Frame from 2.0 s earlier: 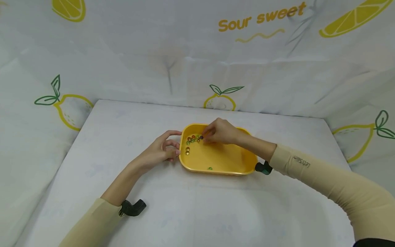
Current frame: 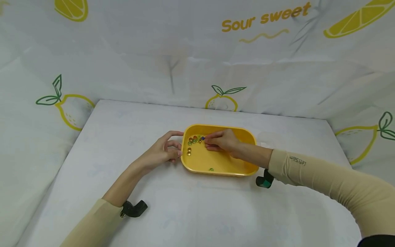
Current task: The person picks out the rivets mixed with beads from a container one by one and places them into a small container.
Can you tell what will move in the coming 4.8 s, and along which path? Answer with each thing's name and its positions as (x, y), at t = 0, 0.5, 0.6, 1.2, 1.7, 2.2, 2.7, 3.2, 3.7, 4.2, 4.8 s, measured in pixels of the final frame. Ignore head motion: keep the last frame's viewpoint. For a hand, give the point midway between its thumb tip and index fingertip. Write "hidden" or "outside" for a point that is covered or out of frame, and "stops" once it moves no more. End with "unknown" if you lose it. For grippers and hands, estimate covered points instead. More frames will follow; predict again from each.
small metal rivet: (206, 141) (205, 140) (205, 140) (205, 138) (211, 132) (222, 130) (236, 131) (254, 132) (267, 136) (271, 139) (272, 142)
right hand: (210, 140) (210, 141) (210, 141) (211, 138) (218, 133) (230, 132) (242, 134) (262, 134) (276, 138) (278, 140) (279, 143)

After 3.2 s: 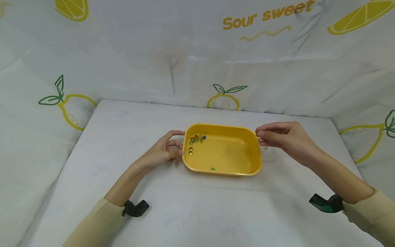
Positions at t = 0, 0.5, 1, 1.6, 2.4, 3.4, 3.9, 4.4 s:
small metal rivet: (256, 132) (269, 135) (274, 139) (274, 141) (273, 141) (273, 150) stops
right hand: (264, 133) (278, 137) (281, 139) (282, 142) (282, 143) (282, 142) (278, 137) (270, 133)

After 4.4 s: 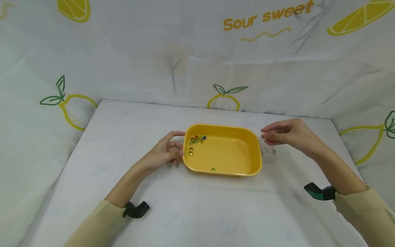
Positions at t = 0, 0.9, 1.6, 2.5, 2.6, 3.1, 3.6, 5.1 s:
right hand: (270, 134) (248, 128) (236, 128) (221, 130) (219, 131) (212, 132) (208, 137) (206, 144)

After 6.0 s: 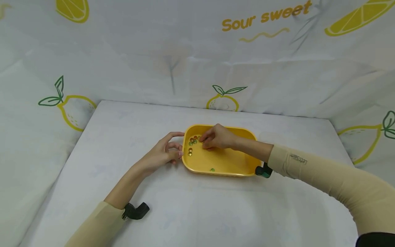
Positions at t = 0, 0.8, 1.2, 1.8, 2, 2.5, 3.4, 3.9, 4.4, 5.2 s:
small metal rivet: (201, 142) (201, 144) (202, 145) (204, 146) (203, 146) (204, 144) (219, 137) (231, 134) (241, 133) (266, 134)
right hand: (206, 145) (207, 148) (208, 149) (210, 150) (210, 150) (211, 148) (225, 140) (239, 138) (248, 137) (274, 138)

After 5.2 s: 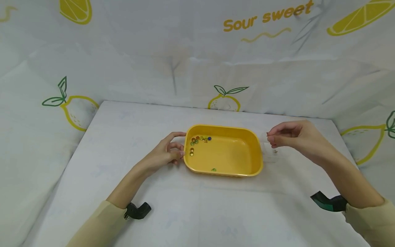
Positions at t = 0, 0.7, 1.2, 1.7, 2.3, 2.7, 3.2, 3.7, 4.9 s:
small metal rivet: (267, 134) (276, 138) (277, 140) (275, 141) (274, 142) (275, 151) stops
right hand: (275, 138) (285, 143) (285, 143) (283, 144) (282, 145) (282, 145) (279, 140) (268, 134) (238, 129)

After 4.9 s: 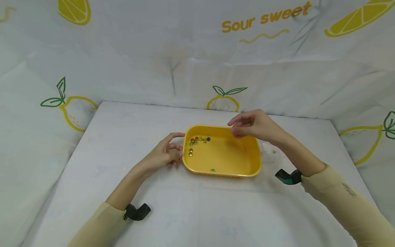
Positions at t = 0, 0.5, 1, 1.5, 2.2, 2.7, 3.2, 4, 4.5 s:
right hand: (236, 129) (227, 131) (216, 133) (212, 135) (208, 141) (207, 141) stops

